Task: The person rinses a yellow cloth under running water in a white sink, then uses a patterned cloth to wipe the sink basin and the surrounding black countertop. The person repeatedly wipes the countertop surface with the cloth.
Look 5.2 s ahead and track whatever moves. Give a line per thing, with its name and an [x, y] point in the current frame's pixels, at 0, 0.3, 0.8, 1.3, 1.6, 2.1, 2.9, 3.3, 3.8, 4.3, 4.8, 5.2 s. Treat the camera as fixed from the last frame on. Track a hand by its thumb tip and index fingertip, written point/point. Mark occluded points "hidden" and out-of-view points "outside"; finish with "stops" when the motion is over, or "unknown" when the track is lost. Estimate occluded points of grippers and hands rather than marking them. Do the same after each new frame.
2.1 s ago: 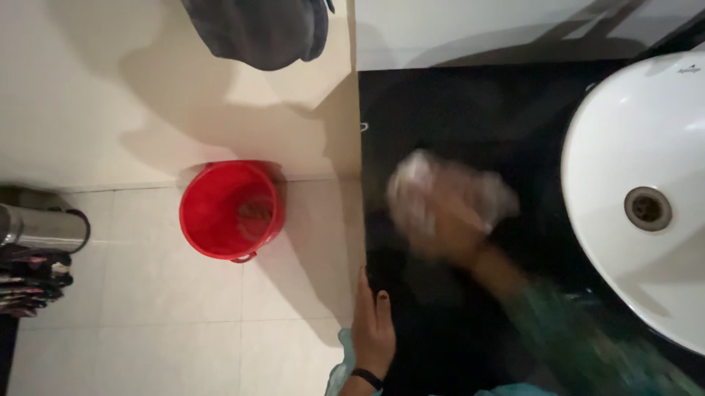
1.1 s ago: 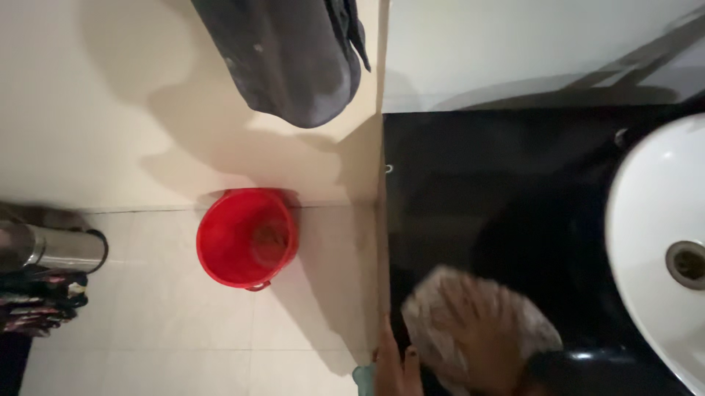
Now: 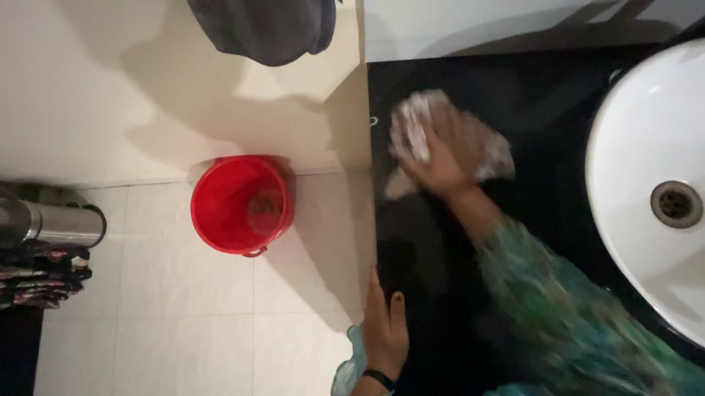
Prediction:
patterned beige cloth: [446, 143] [523, 319] [461, 180] [490, 176] [441, 296] [439, 198] [502, 310] [498, 337] [487, 287] [471, 166] [419, 266] [473, 180]
left hand: [397, 291]/[372, 267] [398, 305]/[369, 284] [390, 291]/[366, 267] [399, 302]/[375, 277] [348, 297]/[355, 274] [355, 294]/[365, 273] [370, 327]/[369, 315] outside [389, 312]/[368, 283] [385, 304]/[369, 273] [383, 292]/[380, 284] [394, 306]/[369, 275]
right hand: [400, 161]/[425, 125] [469, 329]/[489, 277] [418, 215]/[437, 167] [436, 179]/[450, 156] [411, 293]/[420, 248] [399, 222]/[404, 190] [621, 277]/[579, 241] [495, 366]/[486, 325] [447, 301]/[470, 243] [438, 140]/[487, 110] [401, 307]/[390, 264] [427, 167]/[458, 128]

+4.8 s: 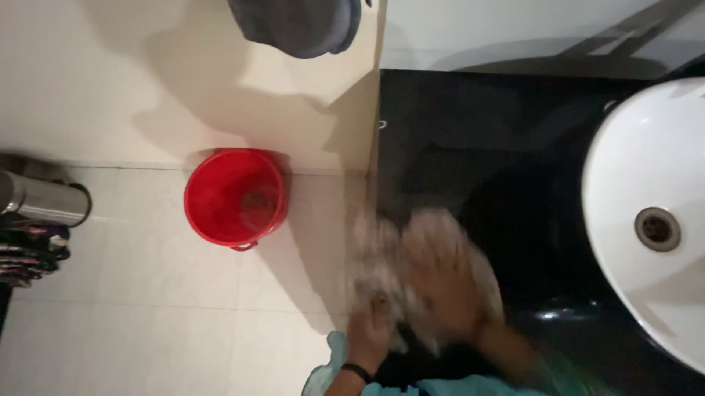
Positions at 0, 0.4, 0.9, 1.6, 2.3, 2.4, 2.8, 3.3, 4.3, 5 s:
patterned beige cloth: [427, 275] [485, 197] [448, 263] [489, 210] [461, 193] [428, 254] [488, 258] [555, 359] [488, 329] [502, 337]
left hand: [388, 298]/[385, 290] [400, 312]/[377, 279] [396, 312]/[377, 279] [397, 303]/[380, 273] [389, 312]/[376, 283] [372, 312]/[355, 284] [368, 303]/[372, 277] [360, 307]/[374, 281] [381, 297]/[377, 274] [384, 302]/[378, 274]
right hand: [406, 314]/[399, 271] [443, 180]/[475, 146] [412, 281]/[415, 232] [462, 235]/[497, 200] [416, 206]/[447, 165] [408, 264]/[426, 212] [446, 264]/[473, 209] [512, 377]/[515, 327] [451, 359]/[445, 309] [462, 354]/[463, 300]

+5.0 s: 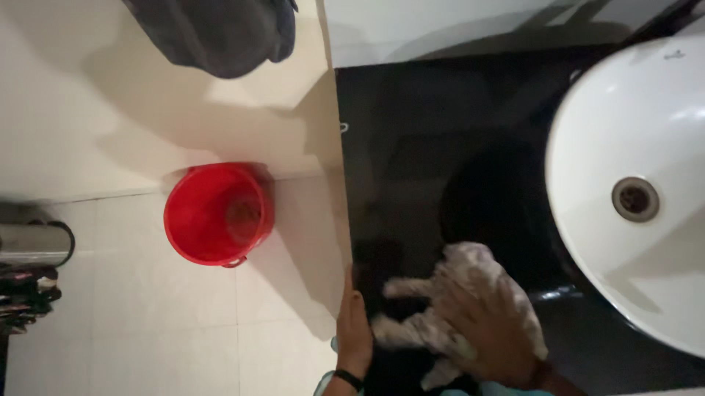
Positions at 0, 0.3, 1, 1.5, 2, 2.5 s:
patterned beige cloth: [468, 311] [445, 194] [444, 193] [450, 334] [429, 304] [412, 165]
left hand: [355, 293]/[349, 267] [354, 288]/[349, 265] [355, 287]/[351, 267] [356, 283]/[353, 265] [349, 300]/[356, 289] [344, 312]/[346, 289]
right hand: [432, 334]/[428, 281] [399, 203]/[421, 162] [392, 185]/[425, 160] [441, 332]/[422, 310] [404, 370]/[399, 318] [373, 200]/[382, 159]

